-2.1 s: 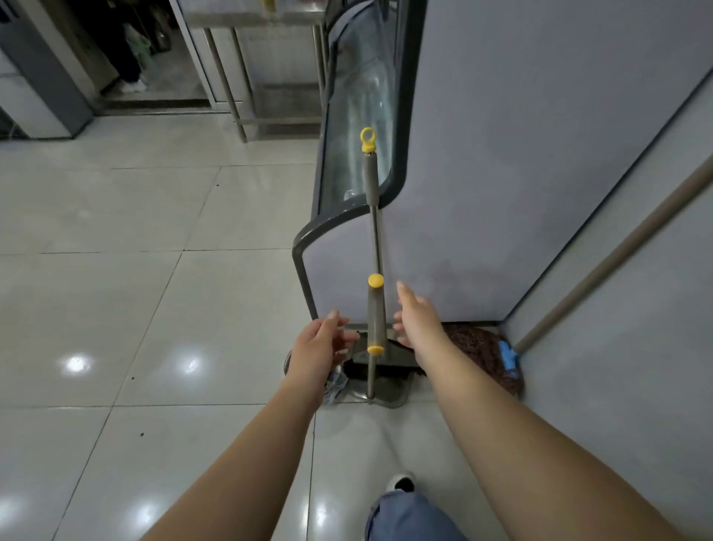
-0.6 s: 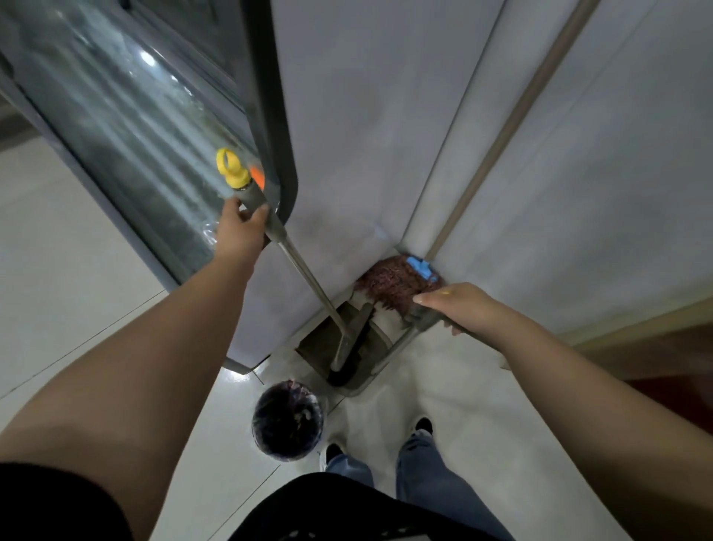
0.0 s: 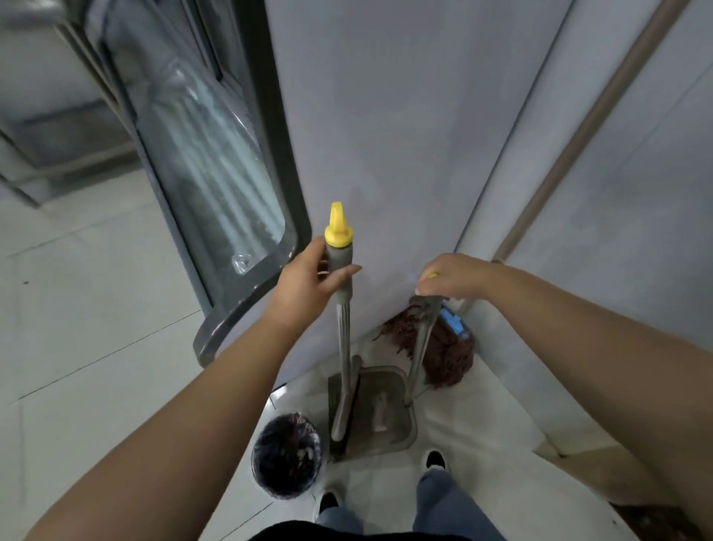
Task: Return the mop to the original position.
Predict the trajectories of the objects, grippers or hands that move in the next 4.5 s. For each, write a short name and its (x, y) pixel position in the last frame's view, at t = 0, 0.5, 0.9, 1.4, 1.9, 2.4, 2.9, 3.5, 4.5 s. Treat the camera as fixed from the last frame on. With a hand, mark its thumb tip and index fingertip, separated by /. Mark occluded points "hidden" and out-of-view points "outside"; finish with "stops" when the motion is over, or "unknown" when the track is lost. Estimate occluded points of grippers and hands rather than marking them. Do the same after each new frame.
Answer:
gray broom with yellow loop cap: (343, 329) (378, 329) (385, 317) (390, 319) (384, 347) (413, 322) (428, 272) (433, 271) (420, 262)
gray long-handled dustpan: (390, 407) (446, 355) (447, 345) (464, 335) (481, 343) (500, 363) (500, 363) (415, 354) (376, 339)
left hand: (353, 265)/(339, 249) (361, 273)/(346, 262) (368, 265)/(352, 256) (373, 267)/(355, 257) (367, 292)/(353, 284) (408, 247)/(386, 237) (387, 249)/(377, 238) (418, 295)/(414, 291) (416, 275)/(417, 268)
right hand: (418, 291)/(428, 299) (417, 271)/(420, 278) (419, 265)/(433, 248) (415, 255)/(425, 261) (445, 252)/(443, 249) (388, 307)/(387, 284) (410, 224)/(423, 232) (431, 237)/(442, 241) (416, 242)/(421, 246)

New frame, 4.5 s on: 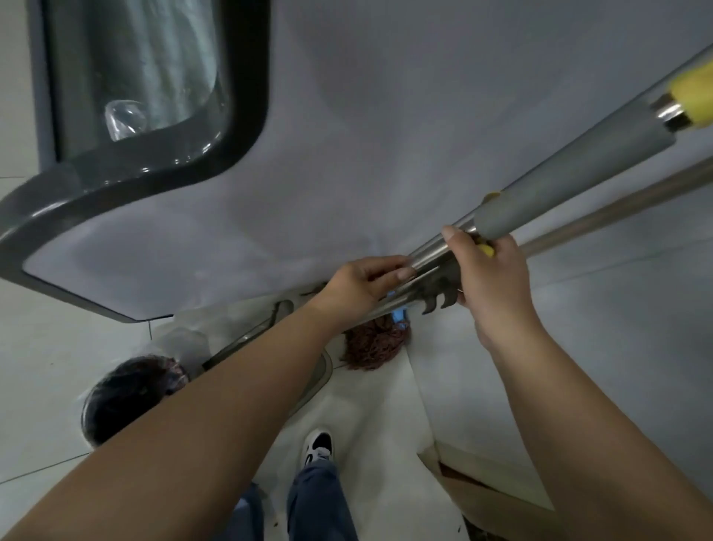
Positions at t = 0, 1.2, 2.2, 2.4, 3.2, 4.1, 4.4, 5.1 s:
gray broom with yellow loop cap: (429, 253) (439, 259) (439, 266) (448, 273) (455, 255) (514, 290) (494, 285) (512, 278)
gray long-handled dustpan: (315, 374) (365, 428) (298, 372) (295, 365) (317, 380) outside outside (411, 503)
left hand: (410, 268)/(416, 258) (425, 277)/(427, 258) (429, 268)/(433, 254) (440, 272)/(446, 266) (428, 275)/(427, 260) (441, 237)/(474, 257) (432, 240)/(448, 269) (445, 231)/(449, 290)
right hand: (441, 221)/(447, 232) (542, 239)/(474, 209) (438, 252)/(484, 233) (448, 254)/(495, 228) (425, 264)/(472, 221) outside outside outside

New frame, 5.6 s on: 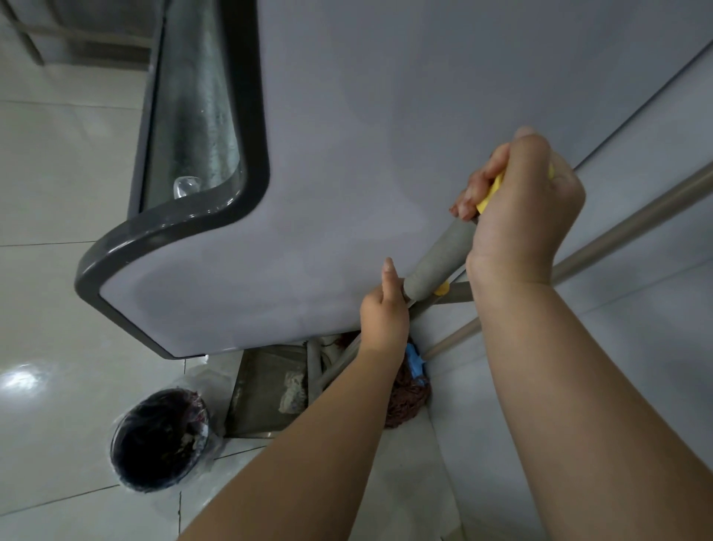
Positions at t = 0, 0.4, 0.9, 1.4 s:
gray broom with yellow loop cap: (421, 282) (426, 284) (404, 294) (403, 301)
gray long-handled dustpan: (281, 387) (283, 396) (257, 404) (252, 405)
left hand: (391, 260)/(406, 314) (389, 263)/(423, 317) (380, 269)/(395, 301) (383, 275)/(410, 300)
right hand: (509, 136)/(485, 185) (516, 128)/(488, 175) (450, 280)/(416, 255) (433, 296)/(414, 273)

